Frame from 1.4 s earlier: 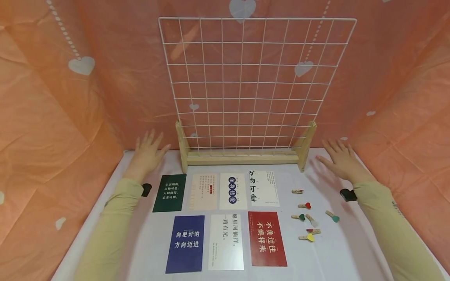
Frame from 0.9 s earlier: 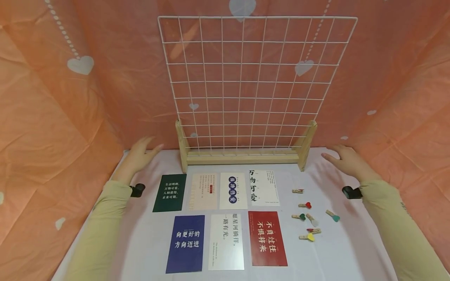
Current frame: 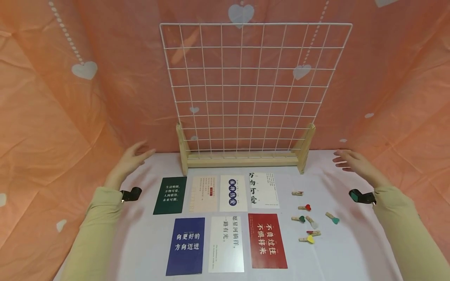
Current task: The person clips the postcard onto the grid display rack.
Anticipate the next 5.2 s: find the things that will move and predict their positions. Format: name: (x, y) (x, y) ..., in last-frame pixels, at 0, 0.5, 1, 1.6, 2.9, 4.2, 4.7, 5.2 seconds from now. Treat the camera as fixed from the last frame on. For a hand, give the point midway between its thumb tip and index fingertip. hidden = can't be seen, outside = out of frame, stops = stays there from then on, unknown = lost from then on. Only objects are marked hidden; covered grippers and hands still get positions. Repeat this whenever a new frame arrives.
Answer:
left hand: (148, 145) (150, 156) (156, 164) (159, 169) (160, 177) (162, 181) stops
right hand: (334, 153) (331, 160) (323, 167) (313, 173) (304, 178) (301, 182) (302, 183) (298, 187)

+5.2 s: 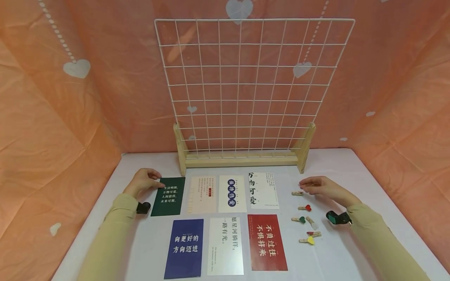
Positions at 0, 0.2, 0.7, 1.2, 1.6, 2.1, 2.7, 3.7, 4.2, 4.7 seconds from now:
dark green postcard: (169, 196) (169, 196) (168, 195) (168, 195) (168, 195) (168, 195) (168, 194) (166, 194) (166, 189) (173, 180)
wooden clip with red heart: (297, 193) (297, 193) (297, 193) (297, 193) (297, 193) (298, 195) (298, 192) (299, 184) (299, 178) (293, 175)
left hand: (160, 182) (159, 182) (159, 181) (158, 182) (159, 181) (159, 181) (159, 180) (155, 179) (154, 173) (161, 164)
right hand: (299, 187) (298, 188) (297, 192) (297, 193) (297, 193) (296, 193) (299, 193) (299, 185) (299, 180) (293, 176)

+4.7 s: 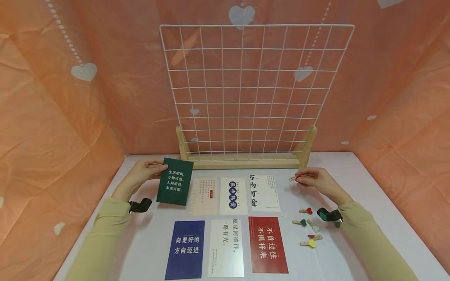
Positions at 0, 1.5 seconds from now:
dark green postcard: (175, 182) (186, 128)
wooden clip with red heart: (295, 178) (257, 117)
left hand: (164, 165) (168, 115)
right hand: (294, 178) (257, 114)

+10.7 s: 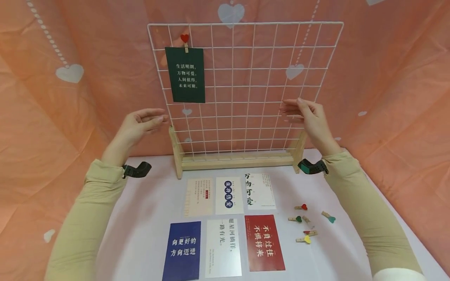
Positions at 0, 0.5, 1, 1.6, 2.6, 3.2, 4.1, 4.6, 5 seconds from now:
left hand: (161, 115) (165, 139) (175, 162) (180, 176) (182, 181) (183, 181) (185, 183) stops
right hand: (288, 100) (310, 130) (321, 161) (324, 181) (332, 197) (329, 203) (328, 213) (329, 215) (328, 217)

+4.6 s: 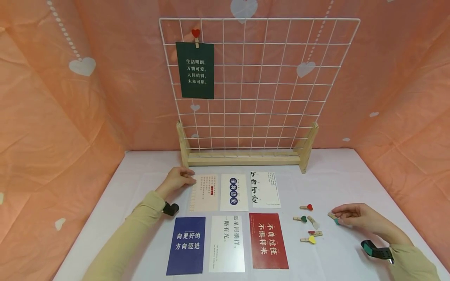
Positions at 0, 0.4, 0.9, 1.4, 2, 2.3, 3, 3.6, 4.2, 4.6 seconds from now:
cream postcard with red text: (204, 193) (204, 193) (204, 193) (204, 193) (204, 193) (204, 193) (205, 193) (206, 187) (205, 184) (198, 184)
wooden clip with teal heart: (335, 219) (335, 218) (334, 217) (334, 216) (334, 217) (334, 216) (333, 216) (333, 216) (334, 213) (333, 208)
left hand: (192, 179) (192, 179) (192, 179) (192, 180) (192, 180) (192, 181) (191, 180) (190, 175) (191, 173) (188, 170)

